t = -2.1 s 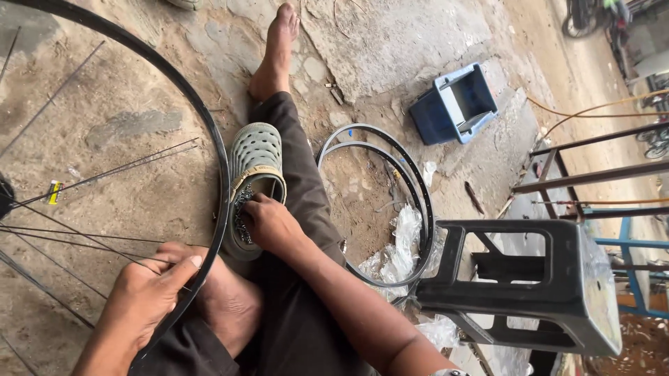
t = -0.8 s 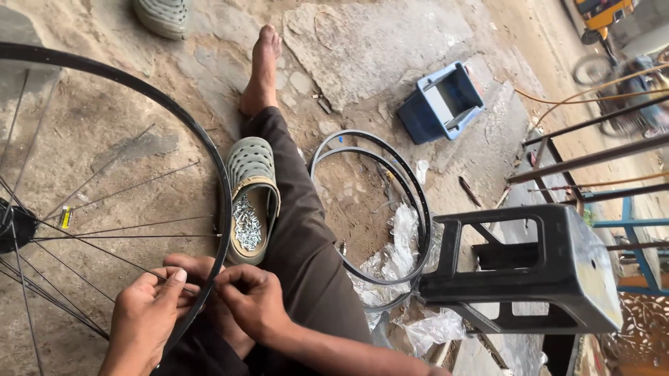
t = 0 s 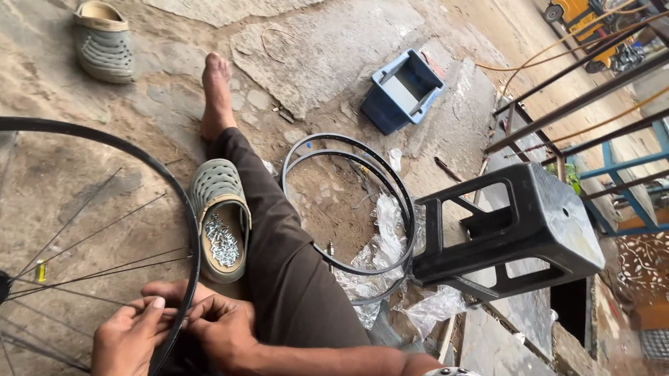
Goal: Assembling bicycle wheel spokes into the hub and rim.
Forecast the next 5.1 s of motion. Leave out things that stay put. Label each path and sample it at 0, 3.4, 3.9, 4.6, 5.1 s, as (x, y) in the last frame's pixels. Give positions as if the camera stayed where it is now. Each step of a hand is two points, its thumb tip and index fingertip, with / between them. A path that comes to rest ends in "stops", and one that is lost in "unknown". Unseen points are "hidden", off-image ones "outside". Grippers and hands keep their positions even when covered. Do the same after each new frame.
black bicycle wheel with hub and spokes: (8, 284) hidden (33, 306) outside outside

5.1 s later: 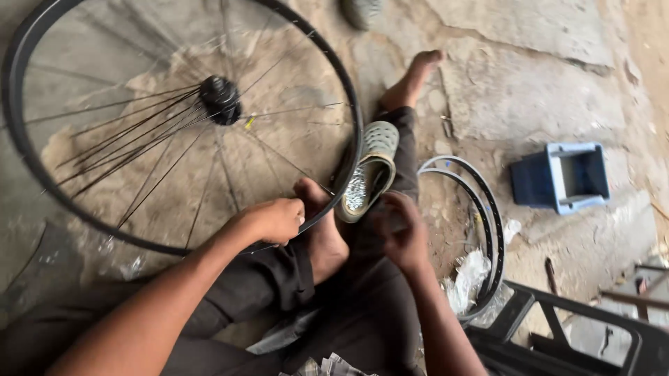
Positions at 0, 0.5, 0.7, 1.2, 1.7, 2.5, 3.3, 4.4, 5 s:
black bicycle wheel with hub and spokes: (217, 101) (209, 105) (210, 104) (219, 108) (212, 108) (225, 104) (214, 105) (214, 152) (216, 148)
left hand: (302, 213)/(294, 225) (292, 220)/(275, 240) (271, 227)/(249, 239) (211, 182)/(206, 180) (246, 152)/(246, 165) (247, 162)/(248, 168) (248, 152)/(255, 158) (289, 190)/(295, 193) (303, 202)/(307, 214)
right hand: (383, 215)/(387, 195) (326, 212)/(319, 190) (314, 230)/(304, 215) (258, 247)/(247, 223) (261, 163)/(258, 166) (254, 96)/(258, 109) (289, 205)/(278, 187) (345, 195)/(343, 189) (348, 221)/(344, 216)

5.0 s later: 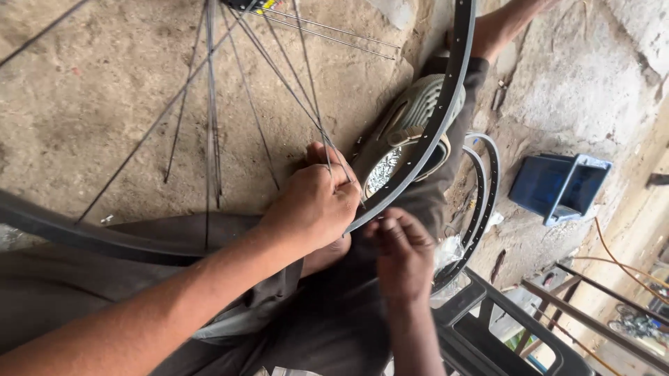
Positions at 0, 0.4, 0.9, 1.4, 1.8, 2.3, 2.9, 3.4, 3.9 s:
black bicycle wheel with hub and spokes: (230, 21) (227, 29) (226, 17) outside outside outside outside outside outside
left hand: (347, 181)/(342, 195) (343, 183)/(338, 193) (341, 187)/(335, 204) (340, 189)/(338, 202) (343, 188)/(341, 202) (343, 193)/(337, 203) (351, 198)/(335, 201) (347, 195)/(331, 198) (349, 203)/(322, 213)
right hand: (389, 223)/(387, 214) (367, 228)/(378, 225) (364, 223)/(373, 224) (363, 224)/(371, 227) (363, 224)/(372, 231) (356, 221)/(359, 214) (352, 222)/(354, 215) (373, 181)/(380, 154) (359, 133)/(367, 133)

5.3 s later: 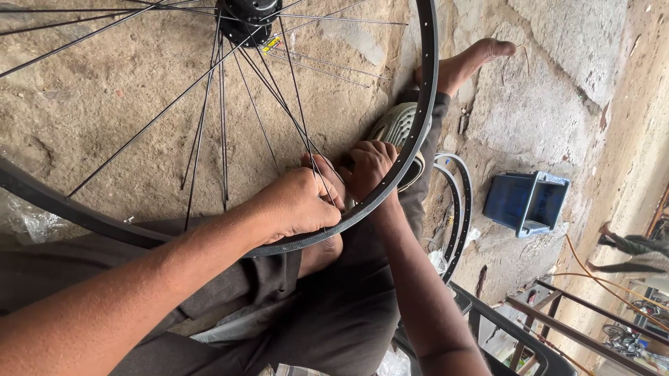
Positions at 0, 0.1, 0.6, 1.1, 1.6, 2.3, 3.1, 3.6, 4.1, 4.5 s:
black bicycle wheel with hub and spokes: (249, 21) (247, 21) (249, 24) (246, 28) (242, 32) (264, 49) (257, 48) (255, 52) (246, 82) (233, 75)
left hand: (331, 217)/(341, 213) (331, 217)/(341, 214) (332, 220)/(341, 213) (330, 219)/(338, 218) (340, 195)/(313, 206) (320, 207)/(312, 221) (344, 203)/(336, 219) (342, 202)/(335, 222) (346, 187)/(330, 209) (341, 194)/(324, 214)
right hand: (341, 171)/(351, 155) (340, 170)/(350, 155) (342, 172)/(350, 160) (343, 168)/(348, 160) (418, 218)/(416, 213) (357, 268)/(353, 265) (347, 246)/(342, 239) (339, 239)/(335, 227) (272, 263)/(273, 258) (282, 214)/(282, 193)

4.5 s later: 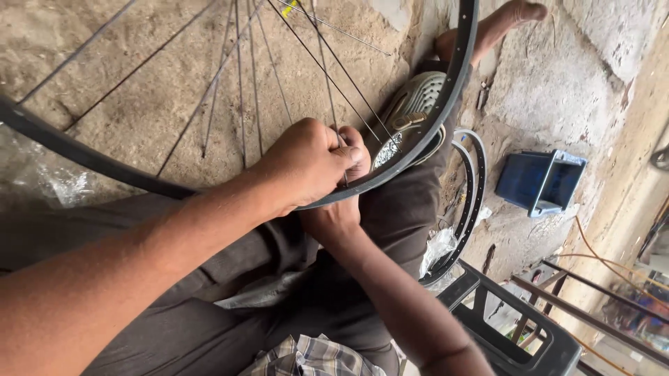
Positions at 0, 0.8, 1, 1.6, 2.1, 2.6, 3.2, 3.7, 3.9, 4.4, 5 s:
black bicycle wheel with hub and spokes: (251, 16) (258, 5) (262, 3) outside outside outside outside outside outside outside outside
left hand: (359, 152)/(341, 173) (347, 156)/(338, 169) (349, 158)/(337, 173) (346, 178)/(331, 186) (360, 175)/(340, 173) (354, 187)/(339, 184) (363, 182)/(337, 186) (309, 226)/(298, 215) (236, 202)/(239, 205) (303, 104)/(295, 79) (303, 43)/(304, 50)
right hand: (297, 175)/(297, 153) (345, 201)/(351, 198) (349, 200)/(357, 201) (345, 193)/(345, 186) (353, 193)/(350, 189) (377, 209)/(376, 208) (378, 211)/(386, 205) (378, 225)/(374, 207) (327, 242)/(325, 220) (297, 191)/(300, 176) (340, 33)/(323, 33)

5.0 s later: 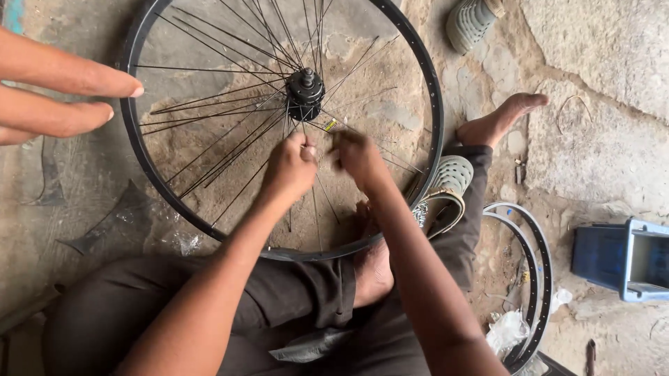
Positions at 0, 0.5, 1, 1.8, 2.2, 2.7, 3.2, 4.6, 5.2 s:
black bicycle wheel with hub and spokes: (304, 94) (310, 98) (313, 98) (299, 120) (293, 112) (300, 104) (295, 109) stops
left hand: (313, 146)/(316, 150) (319, 160)/(317, 155) (319, 161)/(320, 159) (345, 189)/(350, 195) (346, 188)/(353, 194) (348, 187)/(354, 194) (353, 183)/(362, 192) (366, 213)/(363, 221) (366, 215)/(362, 225)
right hand: (337, 137)/(328, 139) (335, 100)/(331, 94) (345, 88)/(348, 93) (426, 219)/(423, 208) (403, 214)/(404, 212) (414, 215)/(417, 214) (384, 247)/(372, 216) (376, 241)/(386, 234) (376, 239)/(387, 234)

